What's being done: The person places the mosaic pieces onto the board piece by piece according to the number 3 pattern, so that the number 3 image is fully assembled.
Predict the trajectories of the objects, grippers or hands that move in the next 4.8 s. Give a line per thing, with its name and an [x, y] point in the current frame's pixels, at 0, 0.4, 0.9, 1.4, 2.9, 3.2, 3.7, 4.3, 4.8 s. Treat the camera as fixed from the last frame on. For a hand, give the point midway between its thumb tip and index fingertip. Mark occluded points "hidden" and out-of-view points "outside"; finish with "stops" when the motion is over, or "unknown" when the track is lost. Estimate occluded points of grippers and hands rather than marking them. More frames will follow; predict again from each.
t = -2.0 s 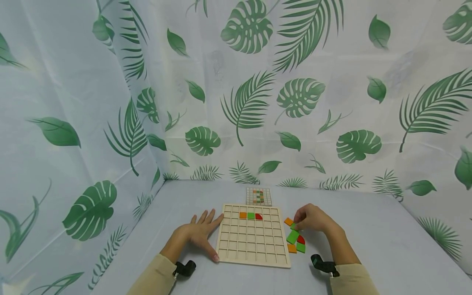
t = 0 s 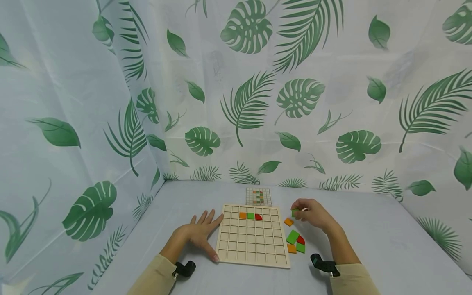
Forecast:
green square tile: [295, 213] [291, 207] [287, 207] [280, 205] [262, 213] [261, 218] [260, 220] stops
right hand: [299, 212] [295, 207] [292, 208] [286, 205] [268, 214] [267, 219] [267, 221] stops

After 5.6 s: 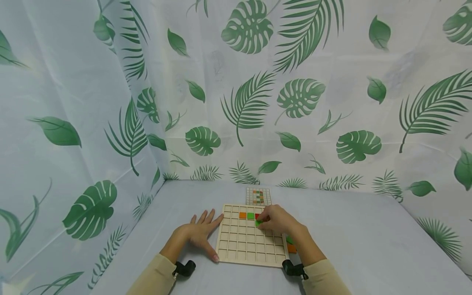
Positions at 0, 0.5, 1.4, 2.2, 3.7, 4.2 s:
right hand: [265, 224] [266, 223] [283, 211] [290, 214] [292, 220] [292, 218]

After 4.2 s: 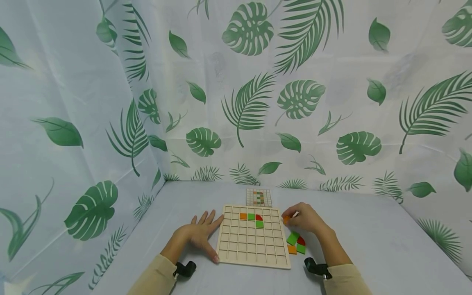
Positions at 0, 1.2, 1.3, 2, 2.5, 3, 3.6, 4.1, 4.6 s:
orange square tile: [285, 220] [276, 212] [275, 212] [266, 216] [263, 223] [261, 230] stops
right hand: [292, 219] [282, 211] [281, 212] [272, 216] [269, 223] [267, 231] stops

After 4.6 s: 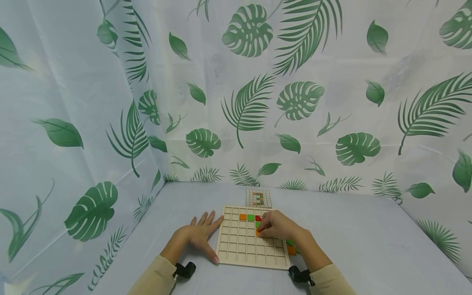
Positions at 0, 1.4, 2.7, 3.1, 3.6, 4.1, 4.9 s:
right hand: [265, 233] [279, 214] [296, 224] [299, 229] [302, 235] [301, 235] [299, 230]

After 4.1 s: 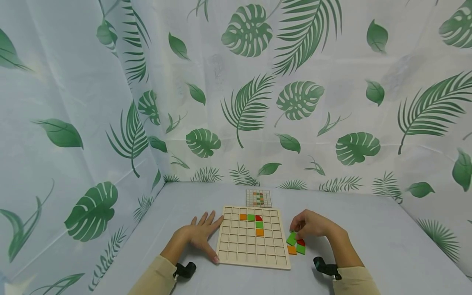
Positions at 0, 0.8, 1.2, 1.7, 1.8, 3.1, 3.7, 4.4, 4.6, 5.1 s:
green square tile: [294, 236] [292, 229] [291, 229] [286, 224] [286, 223] [269, 211] [260, 212] [251, 217] [251, 222] [251, 228]
right hand: [301, 235] [299, 230] [298, 229] [293, 220] [293, 218] [275, 212] [266, 213] [257, 219] [257, 223] [256, 229]

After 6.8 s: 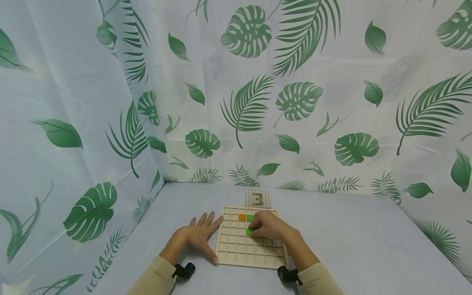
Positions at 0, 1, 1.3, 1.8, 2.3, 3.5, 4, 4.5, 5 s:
green square tile: [300, 250] [300, 250] [300, 250] [300, 250] [300, 250] [298, 248] [297, 239] stops
red quarter-circle tile: [300, 242] [300, 242] [300, 242] [300, 242] [300, 242] [300, 242] [298, 232] hidden hidden
right hand: [256, 232] [266, 216] [270, 214] [278, 214] [287, 218] [304, 243] [303, 237] stops

